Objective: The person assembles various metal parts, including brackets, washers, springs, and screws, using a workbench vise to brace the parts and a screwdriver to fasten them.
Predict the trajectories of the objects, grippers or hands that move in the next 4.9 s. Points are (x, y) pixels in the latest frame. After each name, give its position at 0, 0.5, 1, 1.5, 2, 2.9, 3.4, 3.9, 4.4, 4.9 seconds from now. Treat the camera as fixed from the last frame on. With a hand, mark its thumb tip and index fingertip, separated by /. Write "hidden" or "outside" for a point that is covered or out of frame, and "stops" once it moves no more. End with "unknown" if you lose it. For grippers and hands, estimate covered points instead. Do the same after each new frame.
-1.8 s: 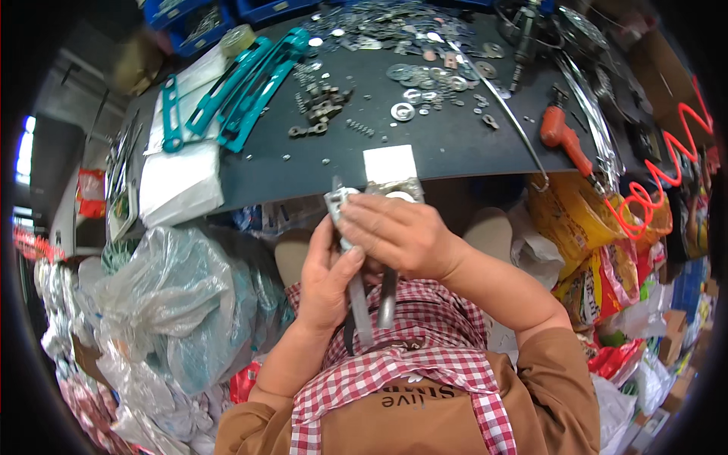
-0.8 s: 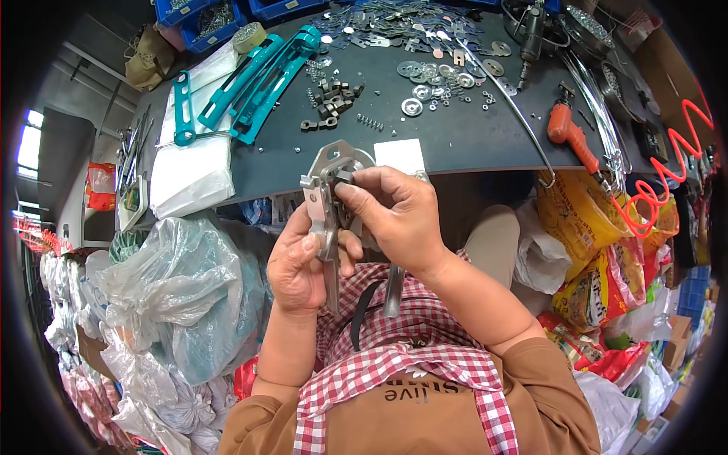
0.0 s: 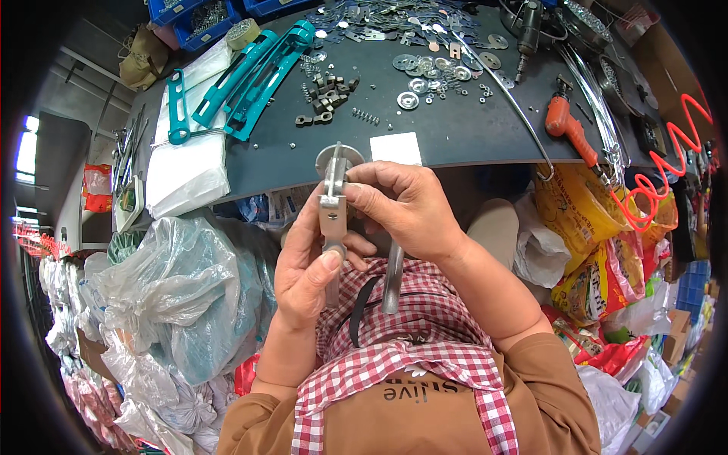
silver caulking gun handle: (333, 205) (363, 221) (344, 211) (316, 196) (310, 167) (367, 187) (333, 174) (458, 184) (458, 195) (369, 130)
small dark metal block: (342, 197) (344, 224) hidden hidden hidden hidden hidden hidden hidden hidden
long hooked metal rod: (512, 100) (512, 100) (512, 100) (497, 89) (397, 219) (402, 221) (401, 220) (475, 241) (491, 257) (449, 232)
steel coil spring: (365, 116) (365, 116) (365, 116) (365, 116) (365, 116) (365, 116) (363, 113) (487, 110) (475, 164) hidden
left hand: (336, 258)/(328, 190) (375, 291)/(339, 216) (354, 261)/(326, 204) (320, 226)/(302, 172) (330, 202)/(300, 155) (373, 235)/(365, 185) (342, 215)/(324, 170) (425, 231)/(472, 200) (446, 232)/(485, 207) (363, 200)/(362, 134)
right hand: (351, 192)/(344, 188) (373, 230)/(359, 209) (516, 111)/(522, 99) (523, 148)/(512, 135) (460, 245)/(447, 214) (416, 236)/(407, 208) (361, 117)/(372, 104) (490, 114)/(474, 66) (495, 230)/(489, 211) (428, 214)/(413, 169)

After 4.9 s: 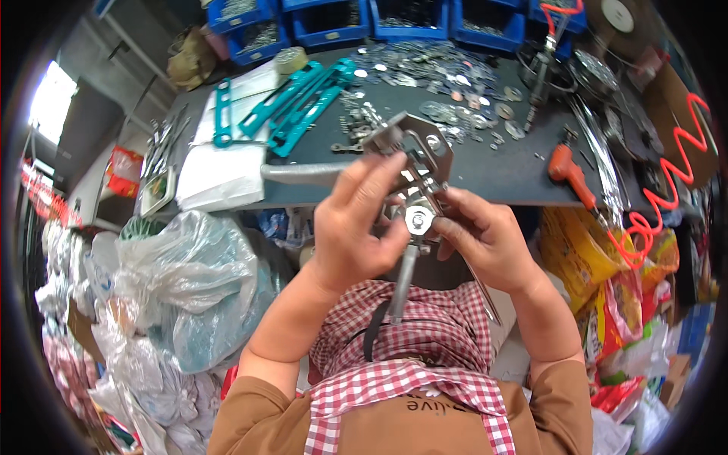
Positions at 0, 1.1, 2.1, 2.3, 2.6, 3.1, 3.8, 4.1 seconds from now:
silver caulking gun handle: (400, 157) (196, 140) (193, 148) stops
long hooked metal rod: (455, 245) (226, 192) (228, 178) stops
large clear plastic bag: (193, 287) (193, 287) (198, 284) (188, 291) (167, 294) (155, 303) (189, 292) (181, 300)
left hand: (389, 212)/(397, 158) (195, 151)/(196, 137) (140, 295)/(142, 307) (163, 294)/(161, 297) (191, 273)/(175, 251) (134, 329)/(128, 319) (183, 302)/(179, 288) (197, 347)/(198, 343)
right hand: (439, 229)/(431, 193) (439, 150)/(434, 149) (453, 149)/(448, 145) (319, 180)/(303, 164) (168, 303)/(150, 287) (176, 281)/(156, 281) (224, 253)/(226, 246) (193, 303)/(193, 289)

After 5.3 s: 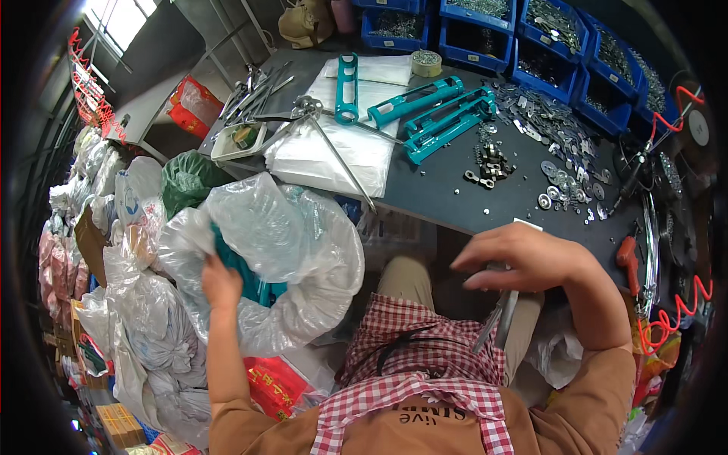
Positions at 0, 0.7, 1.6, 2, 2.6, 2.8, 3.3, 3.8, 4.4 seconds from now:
large clear plastic bag: (267, 262) (256, 229) stops
bunch of teal frames: (241, 271) (316, 84) (380, 94) hidden hidden hidden hidden hidden hidden
left hand: (227, 267)/(213, 244) (300, 85)/(333, 67) (369, 64)/(381, 61) (644, 301)/(654, 311) outside outside outside outside outside
right hand: (474, 284)/(463, 266) (550, 226)/(550, 220) (573, 350)/(579, 345) unknown

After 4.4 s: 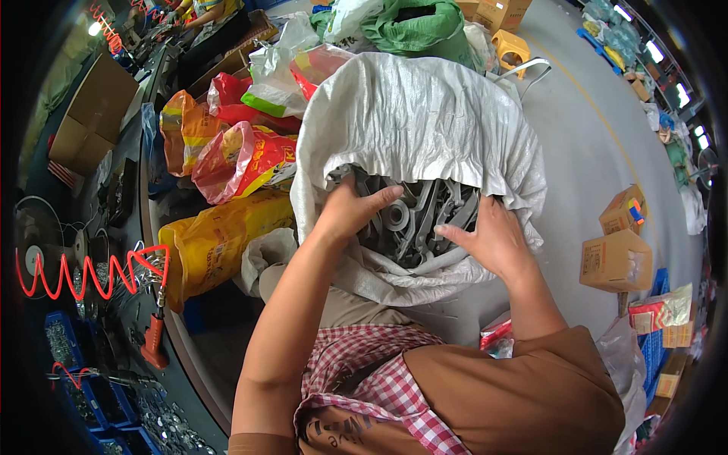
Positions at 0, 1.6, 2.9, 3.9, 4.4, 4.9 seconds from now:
bunch of silver metal handles: (419, 216) (374, 205) (133, 394) outside outside outside
left hand: (394, 192)/(360, 176) (380, 241)/(354, 180) (244, 437)/(138, 367) outside outside outside
right hand: (445, 232)/(481, 204) (387, 219)/(394, 175) outside/(120, 350) outside outside outside

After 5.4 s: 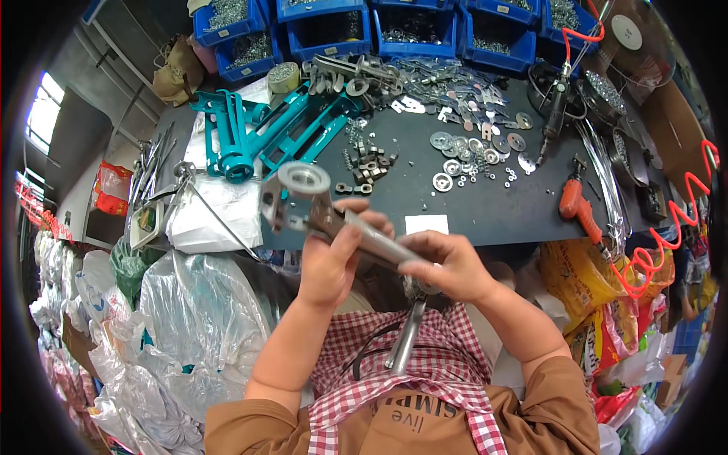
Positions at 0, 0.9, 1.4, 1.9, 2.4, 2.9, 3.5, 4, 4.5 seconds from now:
silver caulking gun handle: (330, 218) (268, 267) (306, 268) (298, 267) (257, 243) (313, 231) (273, 149) (328, 199) (313, 216)
left hand: (350, 223)/(359, 197) (254, 281)/(257, 256) (271, 275)/(284, 249) (271, 279)/(284, 262) (261, 262)/(269, 251) (321, 255)/(316, 246) (294, 179)/(289, 149) (343, 218)/(346, 203) (328, 235)/(336, 215)
right hand: (407, 262)/(400, 241) (509, 161)/(508, 155) (475, 186)/(476, 179) (458, 154)/(460, 143) (454, 148)/(457, 144) (468, 152)/(467, 143) (470, 164)/(469, 156) (471, 47)/(478, 41) (433, 60)/(434, 65)

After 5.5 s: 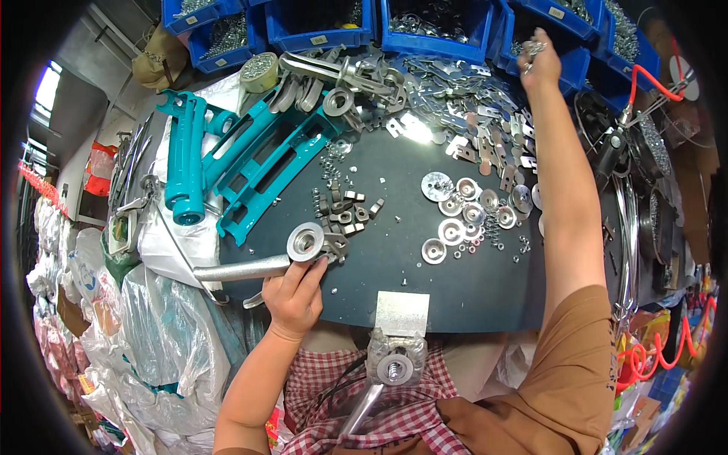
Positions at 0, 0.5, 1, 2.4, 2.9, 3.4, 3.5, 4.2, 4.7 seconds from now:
silver caulking gun handle: (300, 250) (306, 244) (300, 241) (349, 345) (307, 350) (307, 331) (298, 333) (339, 345) (329, 349)
handful of small springs: (528, 51) (392, 179) (417, 205) stops
flat metal plate with hole: hidden hidden hidden hidden hidden (445, 140) (453, 185) (354, 392) (330, 343)
left hand: (311, 280)/(324, 261) (320, 271)/(327, 257) (318, 267)/(324, 254) (362, 381)/(355, 368) (300, 381)/(308, 354) (298, 355)/(310, 339) (286, 353)/(302, 338) (336, 369)/(341, 344) (324, 361)/(329, 323)
right hand: (536, 29)/(535, 38) (376, 186)/(396, 179) (468, 219)/(461, 246) (355, 392)/(355, 375) (441, 146)/(447, 132) (460, 146)/(461, 134) (471, 205)/(468, 197) (374, 416)/(367, 416) (354, 374)/(340, 363)

